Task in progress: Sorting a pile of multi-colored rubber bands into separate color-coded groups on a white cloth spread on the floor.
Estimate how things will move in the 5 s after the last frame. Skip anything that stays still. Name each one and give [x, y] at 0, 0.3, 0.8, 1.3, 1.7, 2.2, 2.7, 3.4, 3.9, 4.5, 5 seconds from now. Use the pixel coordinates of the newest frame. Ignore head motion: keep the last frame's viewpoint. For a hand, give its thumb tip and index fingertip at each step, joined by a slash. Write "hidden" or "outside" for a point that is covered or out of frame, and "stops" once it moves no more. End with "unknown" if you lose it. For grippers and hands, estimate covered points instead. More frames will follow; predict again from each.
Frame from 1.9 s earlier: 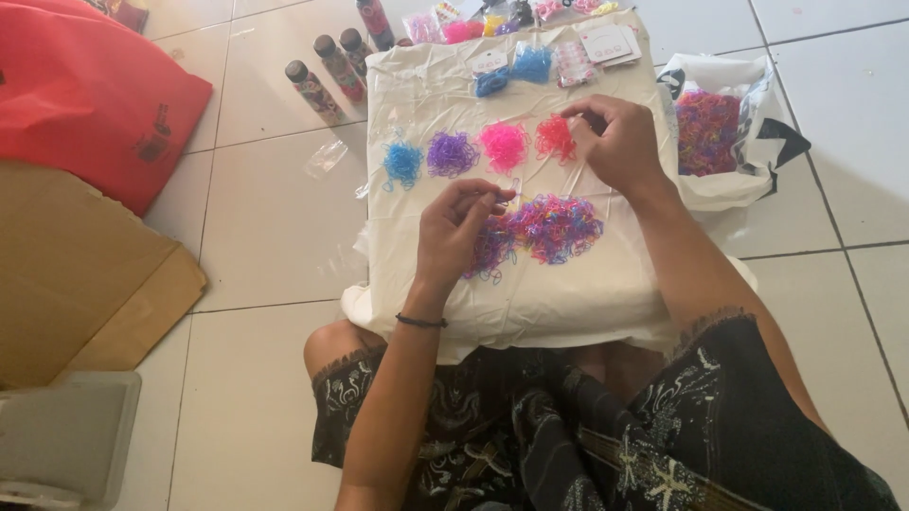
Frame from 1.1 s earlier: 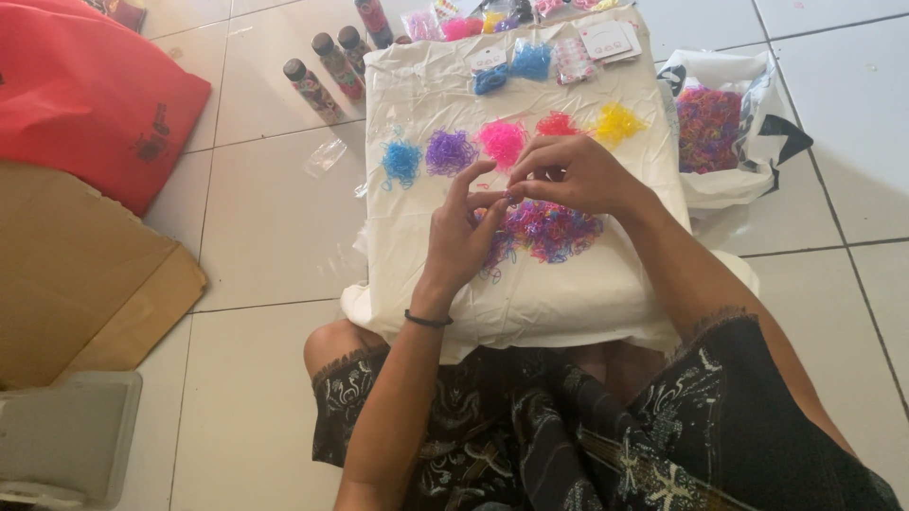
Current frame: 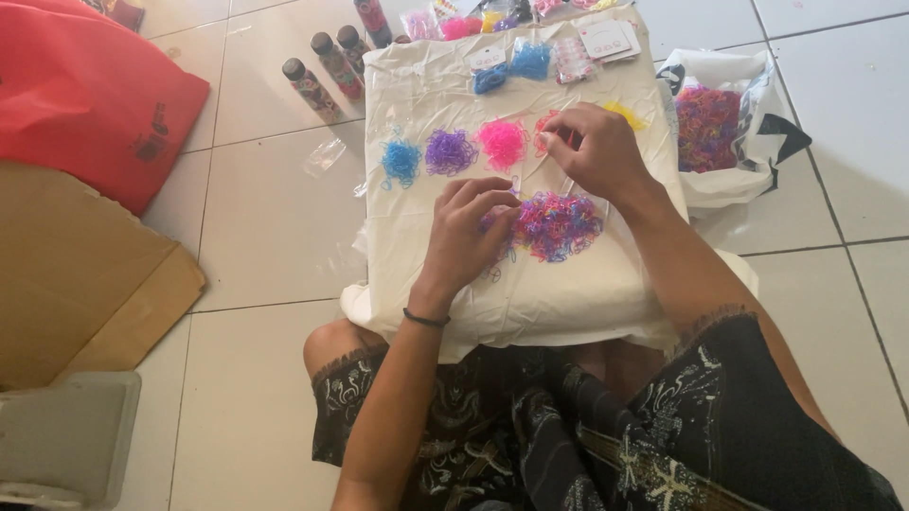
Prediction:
left hand: [520, 210]/[521, 202] [537, 231]/[536, 197] [522, 219]/[526, 207] [514, 204]/[513, 193] [508, 203]/[505, 193] [515, 202]/[512, 190] [512, 202]/[509, 191] [513, 212]/[512, 199] [505, 216]/[504, 198] [510, 218]/[503, 200] [513, 220]/[502, 200]
right hand: [547, 141]/[546, 134] [544, 143]/[544, 136] [543, 147]/[540, 143] [532, 186]/[522, 178] [537, 176]/[533, 174] [522, 187]/[519, 182] [528, 188]/[525, 186] [571, 117]/[571, 115] [527, 181]/[519, 173] [524, 195]/[520, 192] [519, 208]/[520, 203]

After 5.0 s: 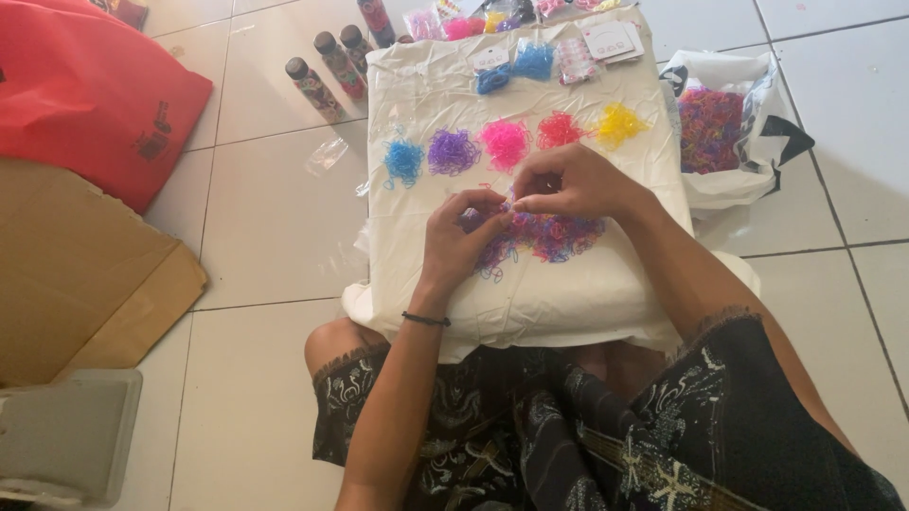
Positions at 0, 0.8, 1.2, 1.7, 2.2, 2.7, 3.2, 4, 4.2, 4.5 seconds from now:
left hand: [513, 221]/[502, 201] [501, 212]/[497, 200] [500, 212]/[496, 199] [510, 217]/[504, 204] [506, 215]/[500, 204] [508, 213]/[493, 200] [517, 223]/[513, 212] [536, 212]/[541, 205] [522, 206]/[529, 197] [512, 203]/[510, 192]
right hand: [518, 209]/[520, 204] [522, 201]/[520, 200] [526, 205]/[525, 203] [521, 201]/[518, 200] [517, 205]/[513, 198] [515, 202]/[512, 201] [524, 172]/[522, 169] [527, 167]/[526, 163] [531, 169]/[527, 167] [524, 189]/[520, 186]

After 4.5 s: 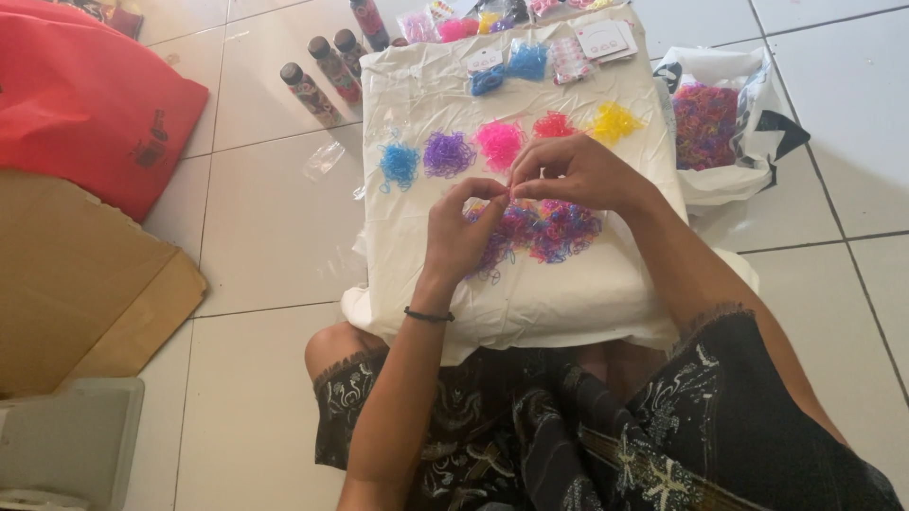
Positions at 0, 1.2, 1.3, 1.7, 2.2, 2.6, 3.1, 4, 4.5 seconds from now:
red rubber band: [510, 193] [540, 130] [554, 124] [555, 122] hidden hidden hidden hidden hidden
left hand: [506, 204]/[504, 194] [499, 211]/[495, 203] [498, 209]/[494, 202] [496, 210]/[491, 200] [500, 213]/[496, 203] [494, 208]/[488, 198] [488, 209]/[484, 199] [509, 216]/[507, 211] [525, 229]/[518, 208]
right hand: [517, 191]/[514, 187] [545, 140]/[544, 134] [557, 129]/[557, 124] [561, 126]/[560, 119] [509, 201]/[504, 189] [508, 215]/[505, 207] [520, 212]/[519, 209] [563, 122]/[570, 134] [544, 135]/[547, 136]

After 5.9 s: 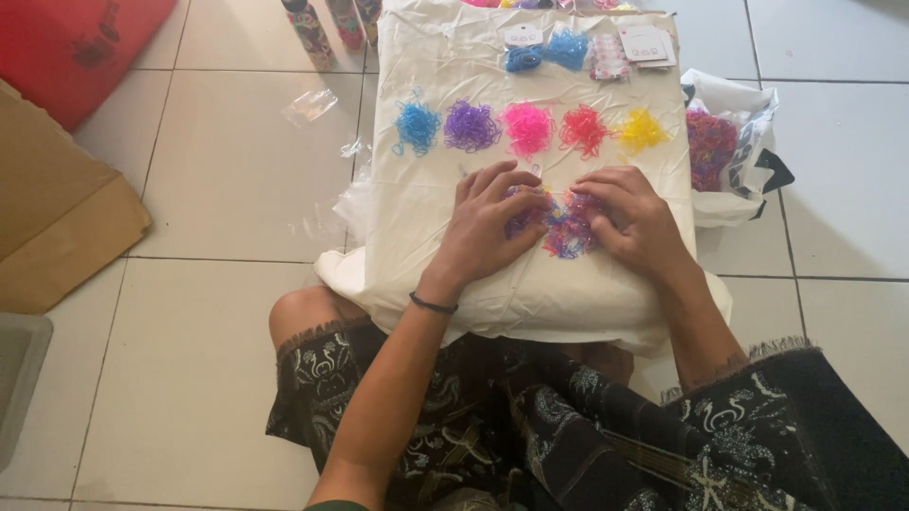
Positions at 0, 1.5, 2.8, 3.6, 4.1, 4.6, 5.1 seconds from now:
pile of multi-colored rubber bands: [560, 223] [568, 221] [579, 228] [556, 237] stops
left hand: [544, 235]/[546, 209] [555, 234]/[556, 195] [556, 238]/[562, 215] [550, 217]/[546, 199] [535, 205]/[535, 196] stops
right hand: [590, 211]/[575, 191] [571, 225]/[581, 189] [567, 203]/[574, 191] [556, 202]/[555, 191] [541, 201]/[536, 189] [545, 197]/[542, 188] [543, 207]/[541, 195]

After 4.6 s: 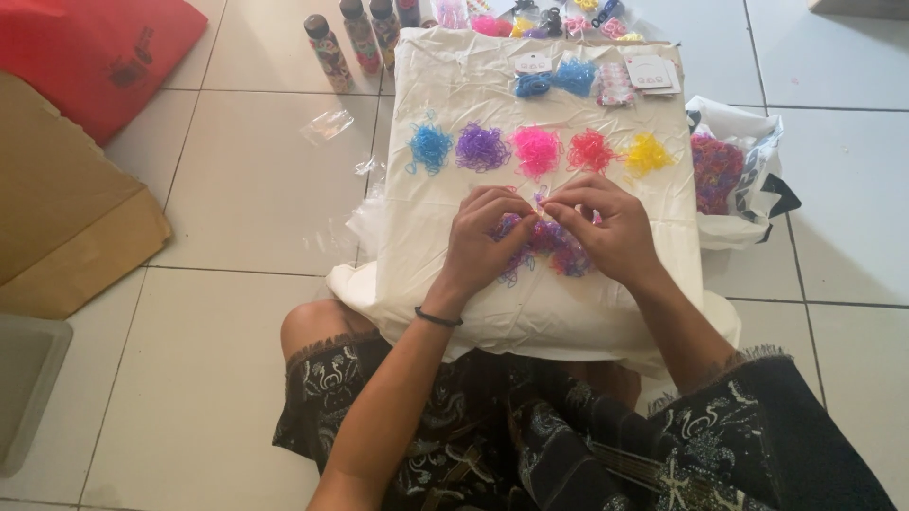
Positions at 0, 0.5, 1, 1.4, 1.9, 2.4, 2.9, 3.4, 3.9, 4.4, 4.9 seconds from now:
yellow rubber band: [540, 210] [539, 213] [539, 213] [537, 213] [642, 156] hidden hidden hidden hidden hidden hidden
red rubber band: hidden hidden hidden hidden hidden [537, 224] [559, 187] [604, 141] hidden hidden hidden
left hand: [536, 217]/[536, 212] [540, 217]/[539, 214] [537, 215]/[536, 211] [539, 214]/[538, 210] [536, 215]/[534, 215] [542, 223]/[538, 219] [540, 216]/[534, 214] [520, 201]/[520, 200] [505, 195]/[508, 192] [500, 193]/[504, 191] [512, 195]/[515, 189]
right hand: [547, 210]/[544, 201] [545, 219]/[543, 208] [544, 225]/[542, 217] [542, 225]/[543, 215] [642, 163]/[648, 158] [543, 229]/[546, 214] [564, 188]/[565, 184] [603, 147]/[605, 138] [557, 192]/[554, 177] [527, 197]/[531, 192] [554, 183]/[550, 186]

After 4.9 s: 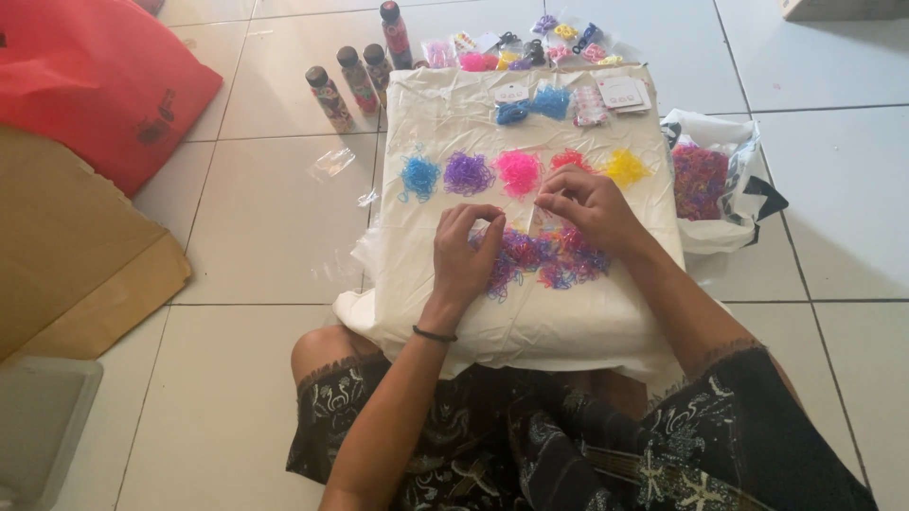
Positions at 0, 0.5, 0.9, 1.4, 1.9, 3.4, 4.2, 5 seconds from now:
purple rubber band: [537, 203] [543, 204] [538, 203] [492, 170] hidden hidden hidden hidden
left hand: [499, 216]/[502, 210] [551, 210]/[547, 195] [541, 204]/[538, 200] [490, 171]/[484, 170] [469, 160]/[466, 152] [491, 156]/[493, 149] [445, 161]/[452, 161] [444, 162]/[452, 166]
right hand: [541, 203]/[539, 205] [550, 203]/[541, 213] [545, 210]/[534, 210] [567, 182]/[545, 191] [574, 173]/[556, 180] [583, 194]/[579, 191] [581, 215]/[577, 209] [594, 170]/[594, 167]

